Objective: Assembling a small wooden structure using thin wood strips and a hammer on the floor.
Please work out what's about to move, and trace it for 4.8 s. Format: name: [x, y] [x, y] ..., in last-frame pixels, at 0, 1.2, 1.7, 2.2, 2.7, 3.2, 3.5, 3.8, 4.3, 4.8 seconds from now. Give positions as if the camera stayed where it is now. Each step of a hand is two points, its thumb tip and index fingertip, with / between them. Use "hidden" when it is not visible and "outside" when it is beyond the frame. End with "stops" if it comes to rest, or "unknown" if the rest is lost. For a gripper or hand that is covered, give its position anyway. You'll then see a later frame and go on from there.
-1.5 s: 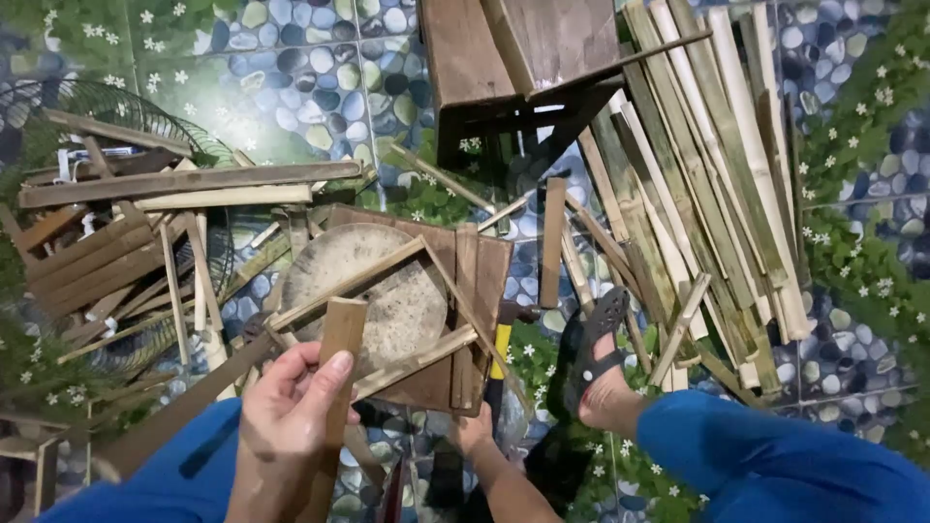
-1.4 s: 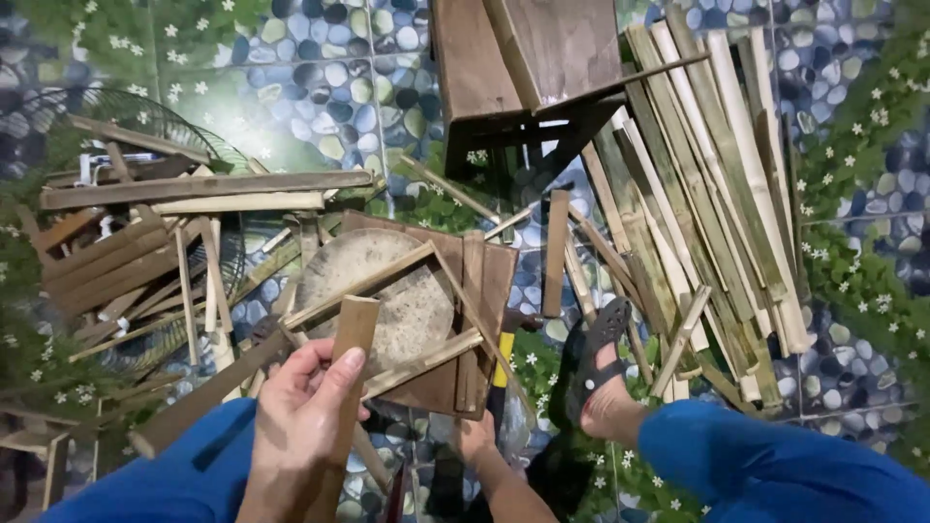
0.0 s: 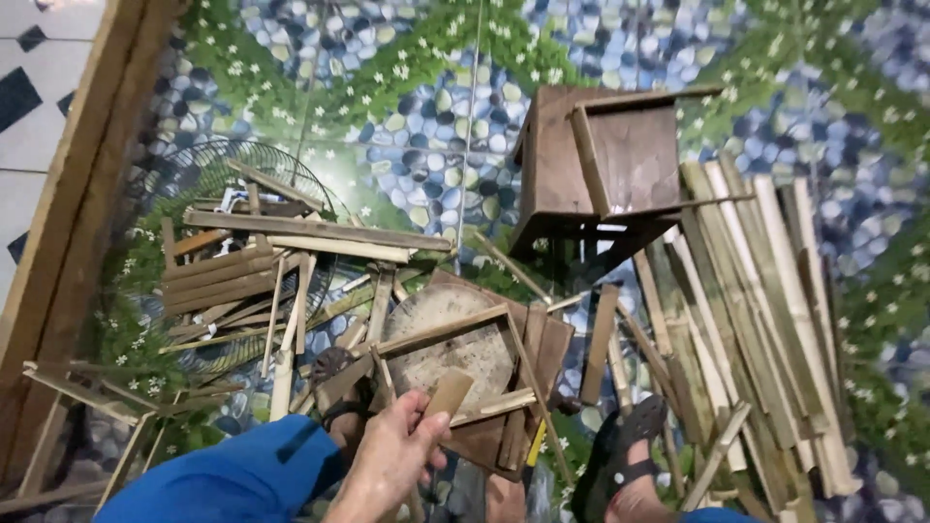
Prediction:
flat wooden slat: [429, 429] [477, 280] [534, 207] [450, 350] [424, 375] [420, 375] stops
partly assembled wooden frame: [450, 370] [580, 231] [612, 145] [621, 144] stops
short brown wood strip: [522, 389] [522, 389] [522, 389] [522, 389] [522, 389] [522, 389] [522, 389] [522, 389] [522, 389] [540, 372]
left hand: [442, 412]/[438, 429] [521, 259]/[507, 225] [572, 180]/[538, 157] [490, 271]/[491, 278] [491, 346]/[482, 329] [502, 343]/[496, 339] [497, 346]/[493, 336] [497, 346]/[493, 337] [501, 340]/[497, 339] [498, 333]/[496, 334]

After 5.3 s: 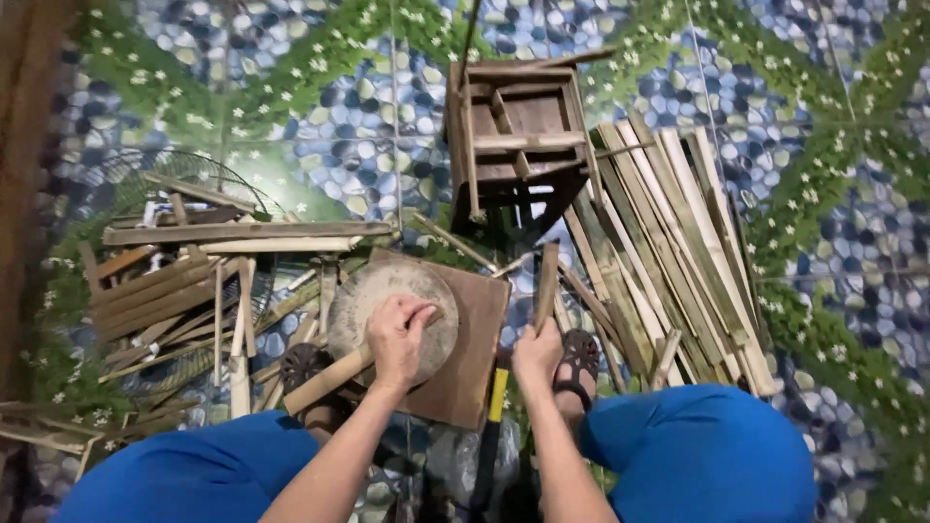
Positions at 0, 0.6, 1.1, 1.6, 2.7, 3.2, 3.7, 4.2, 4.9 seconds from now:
yellow-handled claw hammer: [497, 398] [497, 398] [497, 398] [510, 364] [513, 307] [344, 393] [238, 433] [254, 419] [258, 407]
short brown wood strip: [542, 317] [499, 317] [482, 330] stops
right hand: [528, 333]/[528, 328] [496, 316]/[505, 306] [521, 368]/[523, 370] [492, 409]/[501, 415] [528, 344]/[527, 358] [497, 368]/[506, 381] [489, 366]/[497, 374] [492, 367]/[506, 384] [483, 368]/[496, 381]

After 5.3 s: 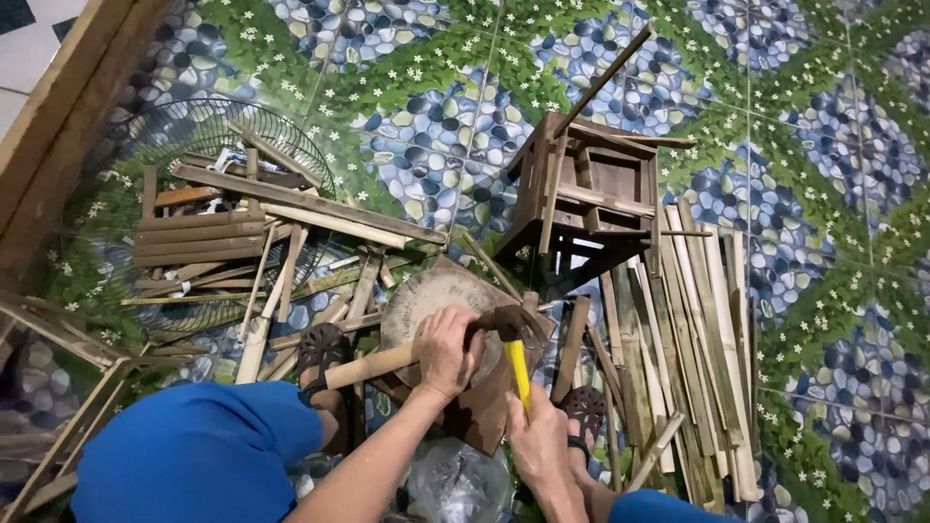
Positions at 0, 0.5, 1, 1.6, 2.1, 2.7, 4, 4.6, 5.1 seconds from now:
yellow-handled claw hammer: [520, 373] [537, 374] [527, 379] [535, 379] [521, 376] [525, 379] [530, 368] [536, 360] [533, 381]
right hand: [512, 395]/[524, 414] [525, 396]/[529, 410] [522, 404]/[526, 406] [524, 405]/[533, 399] [516, 406]/[527, 411] [520, 404]/[528, 412] [522, 393]/[530, 402] [525, 396]/[530, 394] [526, 405]/[528, 420]

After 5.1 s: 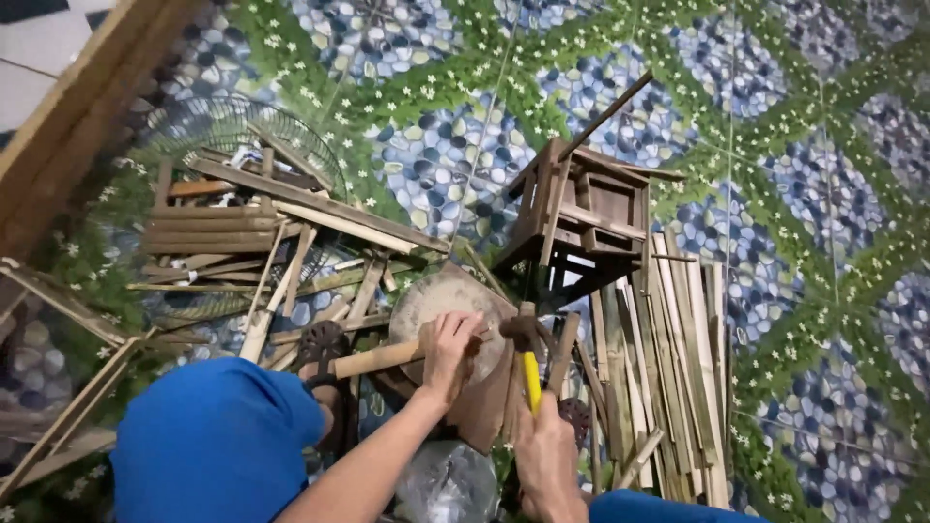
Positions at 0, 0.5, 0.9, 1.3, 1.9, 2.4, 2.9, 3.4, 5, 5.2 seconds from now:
flat wooden slat: [411, 350] [403, 353] [405, 354] [405, 358] [411, 354] [415, 361] [413, 358] [413, 353] [428, 396] [430, 412]
yellow-handled claw hammer: [532, 381] [529, 379] [539, 367] [531, 367] [535, 354] [545, 345] [533, 344] [536, 352] [503, 379] [513, 369]
left hand: [466, 339]/[481, 323] [442, 351]/[469, 325] [458, 344]/[468, 328] [458, 342]/[473, 325] [457, 342]/[474, 329] [464, 337]/[460, 338] [462, 345]/[472, 337] [460, 331]/[460, 335] [450, 351]/[449, 344] [447, 368]/[449, 347]
right hand: [525, 403]/[526, 418] [522, 401]/[528, 409] [527, 390]/[550, 360] [520, 384]/[524, 391] [524, 376]/[531, 381] [536, 364]/[542, 357] [532, 364]/[547, 342] [531, 373]/[539, 380] [501, 396]/[511, 395] [504, 391]/[515, 389]

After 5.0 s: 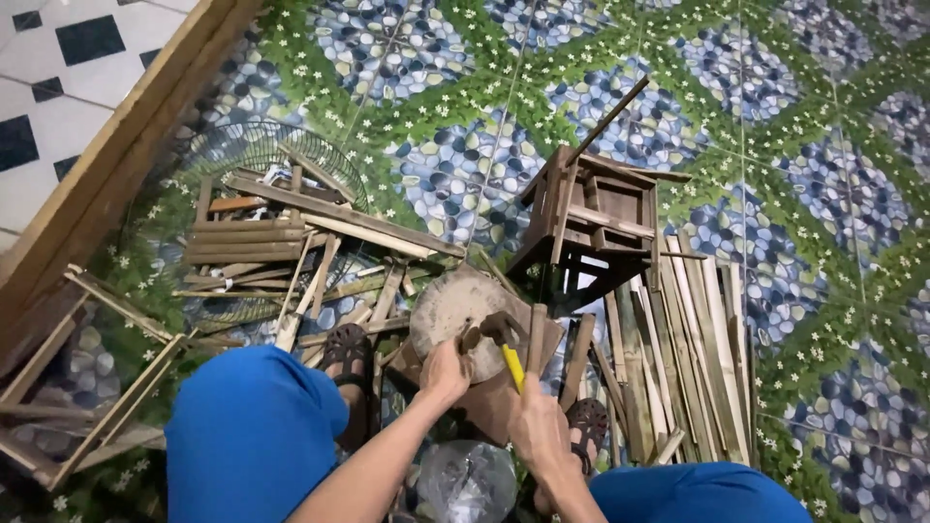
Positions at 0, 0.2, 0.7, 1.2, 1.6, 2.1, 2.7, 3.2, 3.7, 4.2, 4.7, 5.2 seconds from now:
yellow-handled claw hammer: [514, 370] [523, 361] [507, 358] [503, 358] [510, 352] [532, 351] [526, 354] [517, 350] [514, 352] [519, 353] [524, 360] [510, 353]
left hand: [464, 347]/[463, 341] [461, 361]/[463, 342] [464, 355]/[470, 370] [457, 355]/[471, 369] [460, 353]/[469, 364] [464, 343]/[474, 353] [466, 319]/[468, 338] [455, 336]/[470, 355] [455, 347]/[467, 348] [440, 327]/[452, 341] [457, 338]/[465, 356] [450, 347]/[462, 357]
right hand: [512, 386]/[522, 386] [515, 380]/[525, 380] [502, 376]/[512, 379] [499, 376]/[509, 384] [503, 376]/[512, 379] [519, 369]/[524, 375] [516, 369]/[524, 382] [510, 367]/[519, 372] [507, 370]/[515, 379] [510, 369]/[519, 379] [512, 374]/[516, 385] [501, 370]/[507, 383]

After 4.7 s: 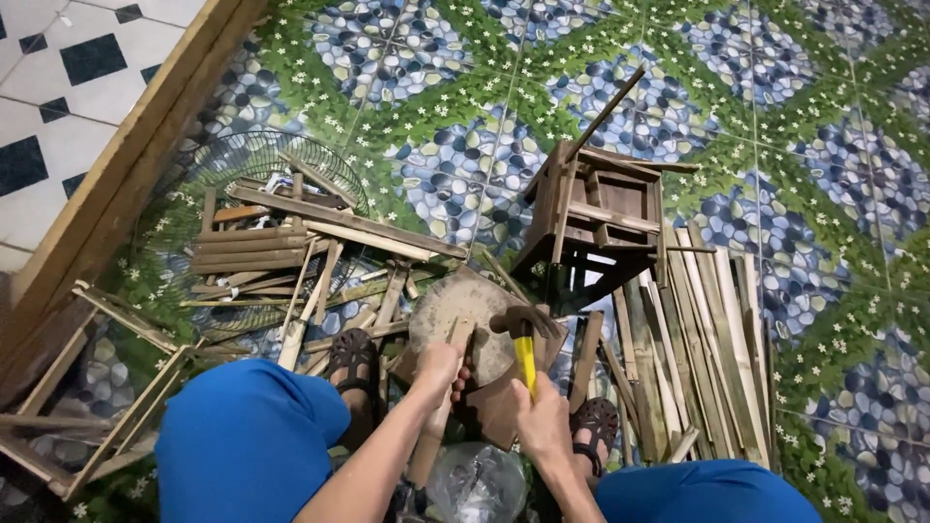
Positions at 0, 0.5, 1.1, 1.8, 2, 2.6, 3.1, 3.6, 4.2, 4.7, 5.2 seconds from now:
flat wooden slat: [440, 401] [439, 403] [439, 403] [416, 301] [458, 284] [456, 257] [453, 248] [406, 257] [366, 284] [380, 297] [444, 316]
partly assembled wooden frame: [615, 196] [615, 196] [615, 196] [615, 196] [615, 196] [609, 197] [611, 191] [530, 210] [433, 304] [448, 310] [499, 336]
yellow-handled claw hammer: [527, 366] [512, 360] [505, 351] [473, 337] [483, 323] [483, 323] [483, 323] [483, 323] [496, 344] [522, 351] [663, 404]
left hand: [459, 346]/[468, 364] [452, 355]/[464, 365] [457, 359]/[458, 358] [431, 259]/[440, 283] [470, 252]/[476, 278] [471, 243]/[476, 261] [469, 232]/[472, 248] [439, 207]/[440, 213] [401, 290]/[395, 260] [412, 294]/[406, 262] [470, 322]/[466, 297]
right hand: [516, 381]/[521, 393] [504, 377]/[511, 391] [499, 369]/[510, 366] [496, 348]/[505, 340] [587, 278]/[597, 286] [597, 194]/[607, 200] [570, 210]/[568, 195] [537, 299]/[536, 293] [501, 381]/[536, 345] [522, 400]/[531, 393] [606, 425]/[616, 440]

